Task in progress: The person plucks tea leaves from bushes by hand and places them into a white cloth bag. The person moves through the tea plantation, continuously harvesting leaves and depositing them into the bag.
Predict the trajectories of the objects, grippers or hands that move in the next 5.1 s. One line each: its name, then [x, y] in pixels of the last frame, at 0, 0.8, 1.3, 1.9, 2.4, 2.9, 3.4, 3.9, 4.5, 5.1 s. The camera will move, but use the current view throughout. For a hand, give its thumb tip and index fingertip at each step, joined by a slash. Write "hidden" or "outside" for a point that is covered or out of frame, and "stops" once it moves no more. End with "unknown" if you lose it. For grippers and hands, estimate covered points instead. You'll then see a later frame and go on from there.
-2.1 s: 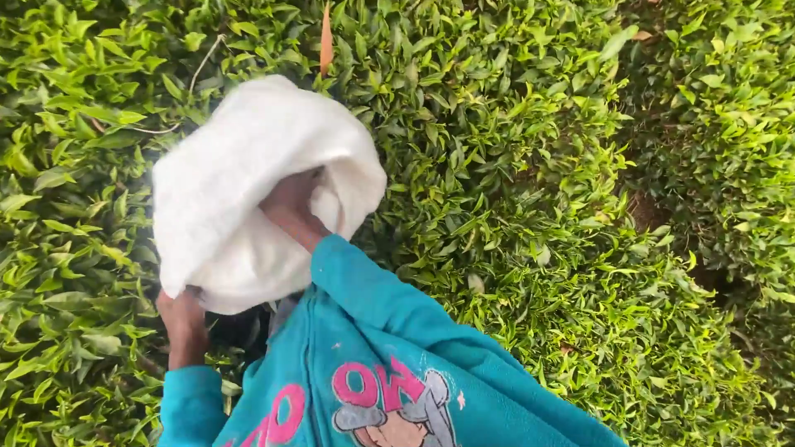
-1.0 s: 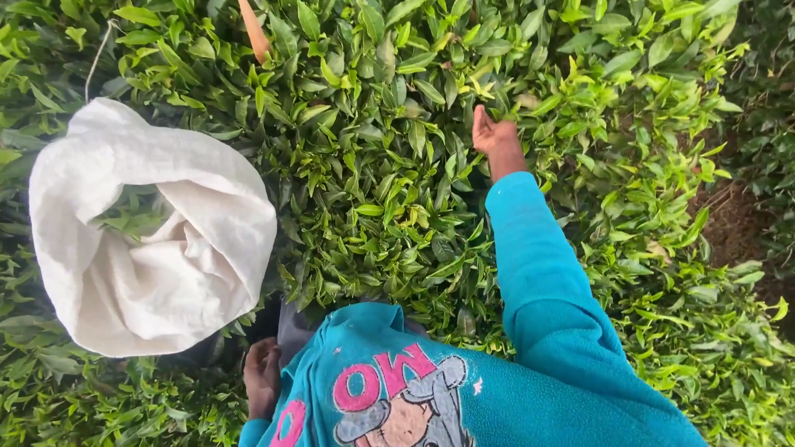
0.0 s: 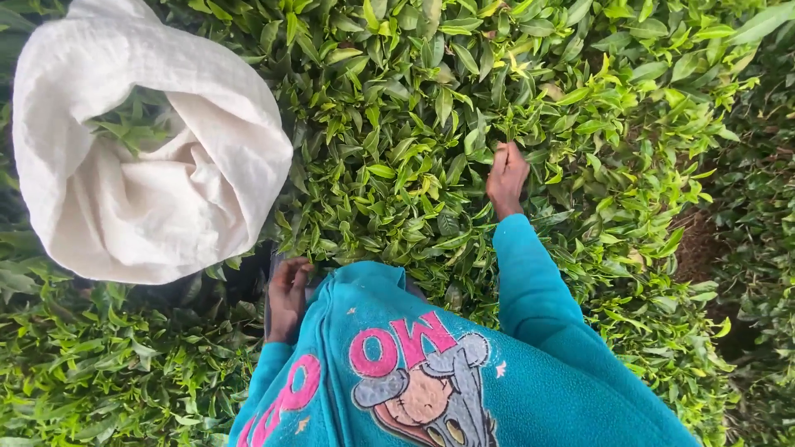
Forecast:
white cloth bag: [149, 143] [149, 143] [149, 143] [180, 141] [211, 113] [181, 81] stops
large bunch of plucked tea leaves: hidden [398, 211] [219, 292] hidden hidden hidden hidden hidden hidden hidden
left hand: [307, 266]/[310, 259] [352, 260]/[350, 265] [260, 298]/[267, 316] outside/[52, 241] [77, 233]/[74, 235] [63, 231]/[89, 244] [116, 208]/[129, 207] [116, 292]/[140, 286] [83, 284]/[103, 287] [10, 271]/[5, 257]
right hand: [504, 146]/[494, 158] [406, 187]/[407, 208] [214, 273]/[230, 281] [153, 133]/[186, 149] [63, 199]/[110, 194] outside [118, 193]/[128, 198] [64, 221]/[76, 215] outside/[18, 212] [1, 171]/outside

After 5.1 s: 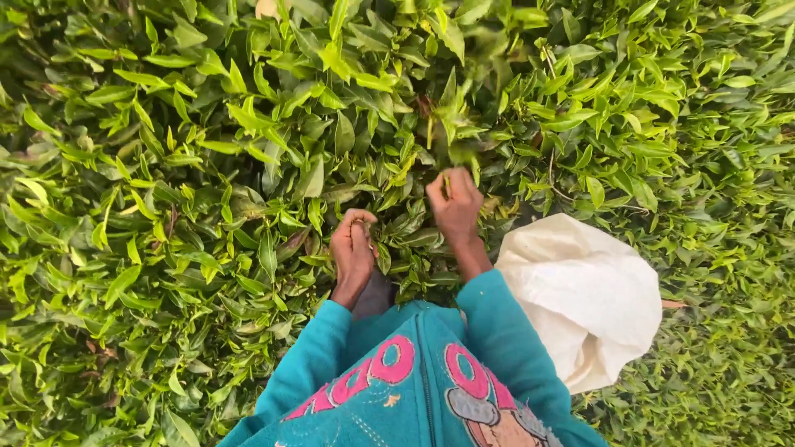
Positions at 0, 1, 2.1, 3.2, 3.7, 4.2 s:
left hand: [357, 226]/[375, 223] [376, 172]/[378, 187] [474, 43]/[488, 57] [539, 80]/[523, 94] [566, 71]/[538, 84] [570, 128]/[565, 128]
right hand: [440, 177]/[437, 177] [415, 122]/[415, 145] [407, 139]/[410, 153] [565, 159]/[553, 159] [591, 103]/[559, 109] [576, 163]/[555, 158]

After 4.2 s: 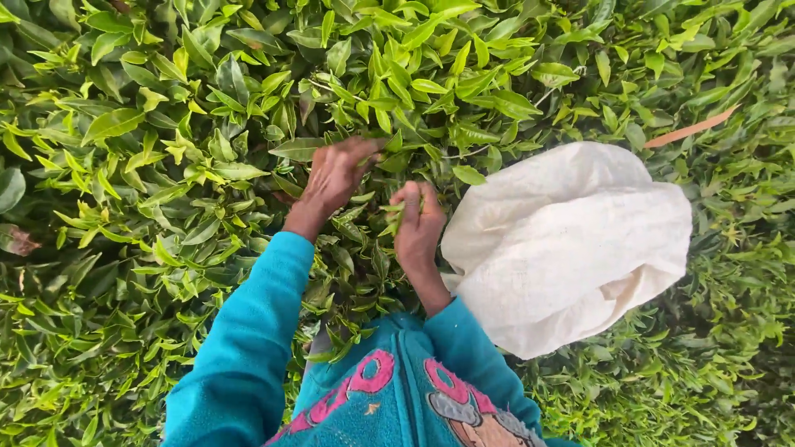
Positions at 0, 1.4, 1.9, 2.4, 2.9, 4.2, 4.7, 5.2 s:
large bunch of plucked tea leaves: [394, 217] [445, 164] [502, 188] [474, 175] [512, 184] [492, 155] [460, 144] [458, 147]
small bunch of plucked tea leaves: hidden hidden [389, 120] [377, 170] hidden [427, 165] [394, 185] [406, 195]
left hand: [382, 156]/[384, 151] [340, 129]/[354, 154] [399, 103]/[402, 114] [381, 163]/[393, 160] [449, 172]/[452, 170] [435, 144]/[438, 146] [377, 162]/[401, 164] [415, 175]/[421, 175]
right hand: [411, 185]/[397, 190] [464, 125]/[430, 113] [550, 155]/[540, 151] [481, 143]/[480, 137] [510, 141]/[508, 143] [508, 123]/[512, 110] [483, 95]/[473, 109] [482, 106]/[472, 105]

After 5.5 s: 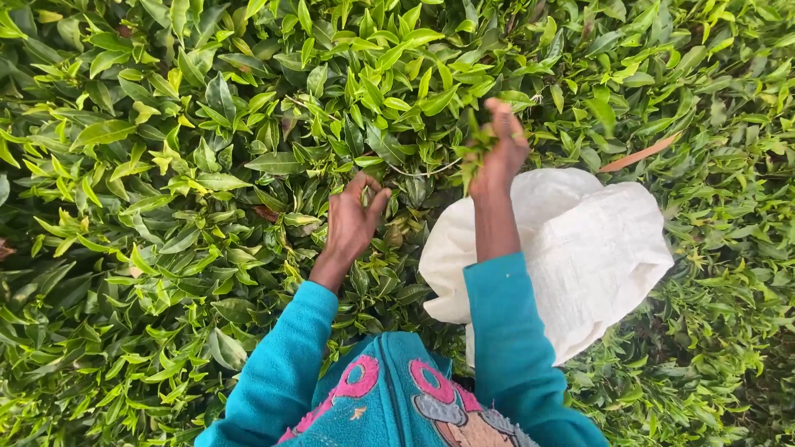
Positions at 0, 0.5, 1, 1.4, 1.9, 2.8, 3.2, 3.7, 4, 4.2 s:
large bunch of plucked tea leaves: [475, 151] [463, 127] [476, 107] [444, 103] [441, 108] [429, 155] [453, 159] [419, 191] [386, 115] [365, 109]
small bunch of plucked tea leaves: [374, 203] [363, 204] [357, 198] [364, 195] [363, 196] [371, 110] [359, 117] [345, 125] [336, 130] [319, 132]
left hand: [385, 194]/[383, 199] [370, 191]/[386, 201] [363, 187]/[380, 195] [370, 182]/[385, 194] [368, 181]/[384, 192] [371, 104]/[389, 109] [398, 113]/[397, 131] [375, 92]/[380, 114] [342, 109]/[356, 121] [320, 112]/[336, 115]
right hand: [509, 109]/[490, 103] [478, 80]/[467, 102] [516, 62]/[501, 67] [458, 114]/[465, 126] [444, 121]/[444, 123] [440, 112]/[437, 123] [454, 127]/[445, 125] [438, 135]/[410, 157] [396, 74]/[385, 88] [365, 75]/[368, 80]

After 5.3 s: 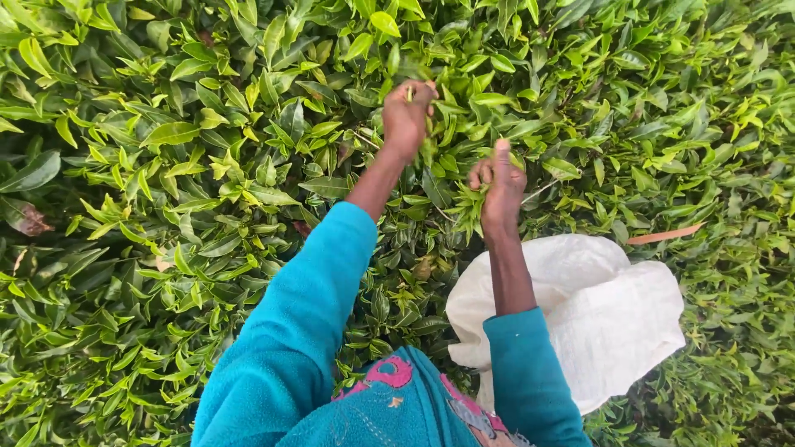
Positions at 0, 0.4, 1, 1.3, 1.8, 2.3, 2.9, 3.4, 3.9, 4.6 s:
large bunch of plucked tea leaves: [472, 202] [409, 135] [399, 127] [392, 107] [363, 72] [345, 70] [349, 41] [368, 95] [364, 86] [345, 165]
small bunch of plucked tea leaves: [422, 109] [353, 181] [380, 91] [353, 82] [311, 212] [290, 234] [284, 242] [288, 243] hidden hidden
left hand: [425, 88]/[434, 88] [344, 157]/[357, 153] [376, 51]/[401, 59] [357, 79]/[364, 91] [300, 206]/[315, 202] [275, 207]/[293, 228] [276, 217]/[289, 213] [282, 220]/[291, 214] [247, 193]/[234, 181] [267, 257]/[273, 245]
right hand: [507, 149]/[485, 181] [429, 74]/[411, 88] [414, 86]/[406, 96] [411, 52]/[401, 52] [382, 16]/[382, 39] [371, 18]/[359, 38] outside/[366, 19] [369, 45]/[360, 62] [355, 34]/[348, 59] [259, 160]/[252, 120]

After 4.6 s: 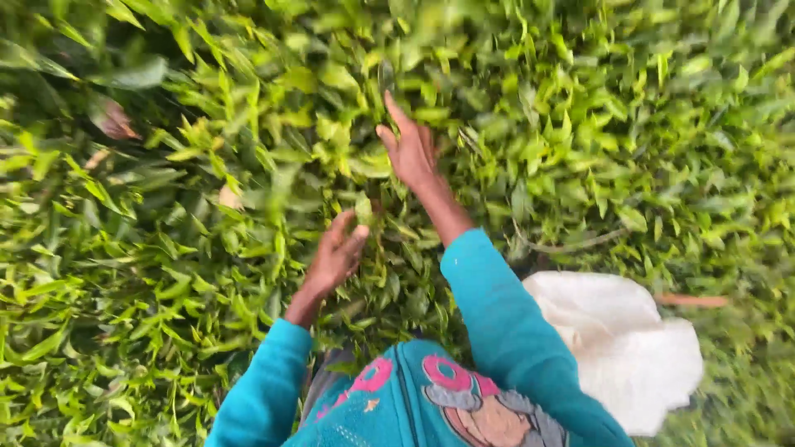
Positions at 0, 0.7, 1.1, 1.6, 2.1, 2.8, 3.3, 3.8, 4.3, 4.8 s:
large bunch of plucked tea leaves: [468, 161] [427, 218] [408, 162] [423, 172] [448, 234] [486, 228] [488, 174] [512, 206] [545, 193] [506, 179]
small bunch of plucked tea leaves: hidden [354, 187] [361, 220] [385, 182] hidden hidden hidden hidden [421, 270] [383, 318]
left hand: [365, 226]/[364, 216] [339, 153]/[352, 156] [348, 203]/[366, 210] [379, 158]/[397, 165] [317, 156]/[304, 152] [469, 201]/[475, 180] [442, 230]/[431, 215] [517, 110]/[523, 120] [416, 249]/[432, 254] [382, 299]/[396, 301]
right hand: [381, 132]/[388, 93] [440, 152]/[420, 189] [421, 133]/[434, 116] [432, 146]/[436, 127] [477, 186]/[455, 196] [515, 195]/[495, 203] [518, 161]/[538, 148] [551, 184]/[543, 180] [539, 187]/[540, 174] [525, 149]/[521, 154]

